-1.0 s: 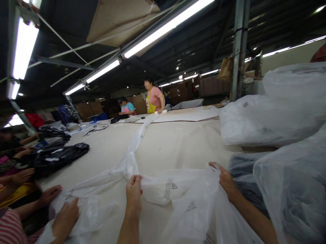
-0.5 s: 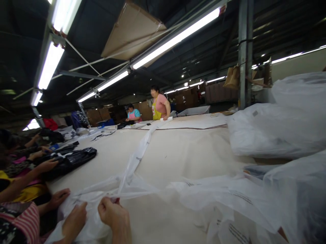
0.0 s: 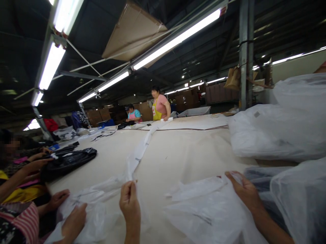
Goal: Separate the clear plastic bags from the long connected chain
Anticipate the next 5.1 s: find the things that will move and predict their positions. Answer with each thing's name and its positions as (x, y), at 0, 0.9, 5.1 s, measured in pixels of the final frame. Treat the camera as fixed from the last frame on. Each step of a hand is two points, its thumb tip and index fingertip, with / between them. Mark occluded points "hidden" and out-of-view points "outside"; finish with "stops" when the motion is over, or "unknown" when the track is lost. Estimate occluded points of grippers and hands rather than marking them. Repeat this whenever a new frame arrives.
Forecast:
long chain of clear plastic bags: (132, 166) (146, 161) (142, 166)
left hand: (115, 193)/(118, 201) (182, 196)/(181, 195) (153, 191)/(157, 197)

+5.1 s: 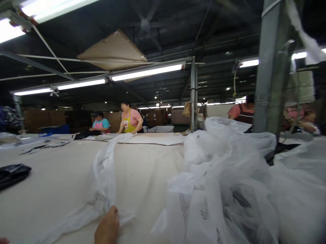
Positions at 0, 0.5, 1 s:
long chain of clear plastic bags: (105, 183) (105, 163) (105, 163)

